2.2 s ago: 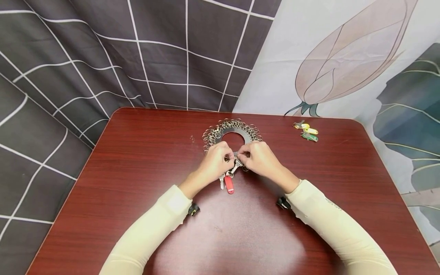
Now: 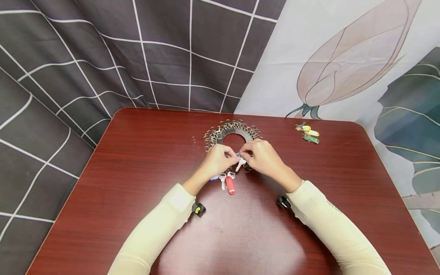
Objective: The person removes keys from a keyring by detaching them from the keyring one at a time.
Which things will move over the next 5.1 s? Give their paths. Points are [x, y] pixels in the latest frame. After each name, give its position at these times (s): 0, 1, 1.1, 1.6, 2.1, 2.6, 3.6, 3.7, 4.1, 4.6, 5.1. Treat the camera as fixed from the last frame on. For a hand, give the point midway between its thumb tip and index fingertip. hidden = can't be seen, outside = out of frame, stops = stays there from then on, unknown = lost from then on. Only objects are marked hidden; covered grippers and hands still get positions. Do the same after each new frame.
key with black tag: [241, 163] [252, 155] [257, 153] [275, 143] [303, 140] [326, 142] hidden hidden hidden [312, 150] [312, 150]
left hand: [240, 159] [243, 170] [243, 172] [246, 173] [247, 169] [225, 163] [210, 159] [212, 161] [215, 165] [221, 165] [224, 166]
right hand: [244, 154] [257, 146] [261, 144] [284, 137] [312, 132] [338, 136] [313, 141] [312, 141] [309, 141] [268, 152] [239, 170]

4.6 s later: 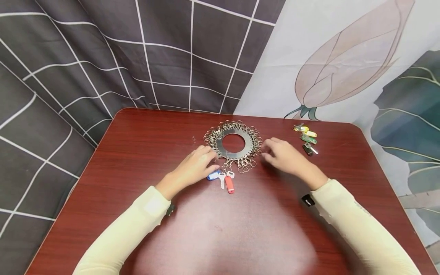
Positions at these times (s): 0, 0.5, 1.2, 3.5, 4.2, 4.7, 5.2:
key with red tag: [230, 183] [230, 183] [232, 176] [243, 172] stops
left hand: [220, 164] [223, 165] [227, 169] [237, 163] [234, 165] stops
right hand: [266, 152] [238, 169] [238, 174] [240, 165] stops

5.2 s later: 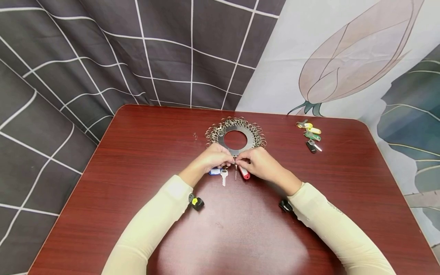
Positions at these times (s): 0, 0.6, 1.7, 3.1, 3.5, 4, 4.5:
key with red tag: [243, 171] [241, 170] [242, 167] [242, 165] [242, 166] [249, 159] [268, 148]
left hand: [236, 164] [236, 160] [237, 159] [237, 161] [237, 159] [239, 168] [241, 171]
right hand: [239, 163] [240, 159] [240, 157] [239, 154] [239, 155] [247, 148] [268, 138]

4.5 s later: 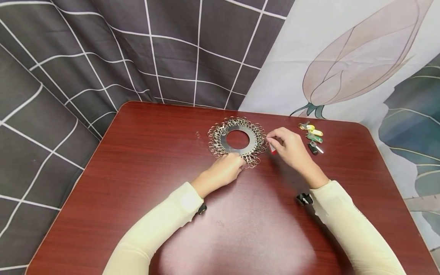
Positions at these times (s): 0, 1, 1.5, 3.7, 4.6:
key with red tag: [272, 147] [313, 147] hidden [317, 155] [317, 155]
left hand: [244, 170] [232, 161] [221, 160] [226, 165] [225, 169]
right hand: [271, 138] [314, 136] [325, 146] [239, 167] [231, 170]

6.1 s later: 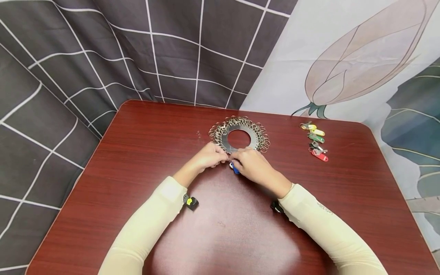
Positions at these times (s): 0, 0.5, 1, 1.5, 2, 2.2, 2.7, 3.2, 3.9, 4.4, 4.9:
right hand: [233, 160] [234, 161] [236, 156] [234, 156] [236, 154] [235, 155] [236, 153] [237, 152] stops

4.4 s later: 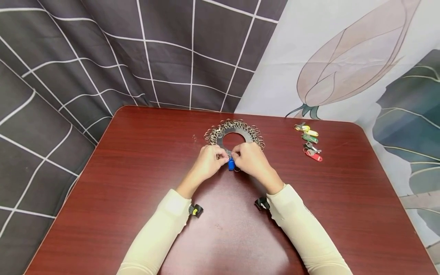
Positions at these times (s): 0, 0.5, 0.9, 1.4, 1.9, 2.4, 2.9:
key with blue tag: [232, 164] [232, 164] [239, 156] [254, 133] [272, 131] [309, 148] [311, 160]
left hand: [230, 160] [229, 159] [229, 163] [232, 172] [231, 168] [215, 165] [208, 173]
right hand: [234, 155] [234, 154] [242, 146] [260, 127] [276, 121] [303, 142] [308, 157]

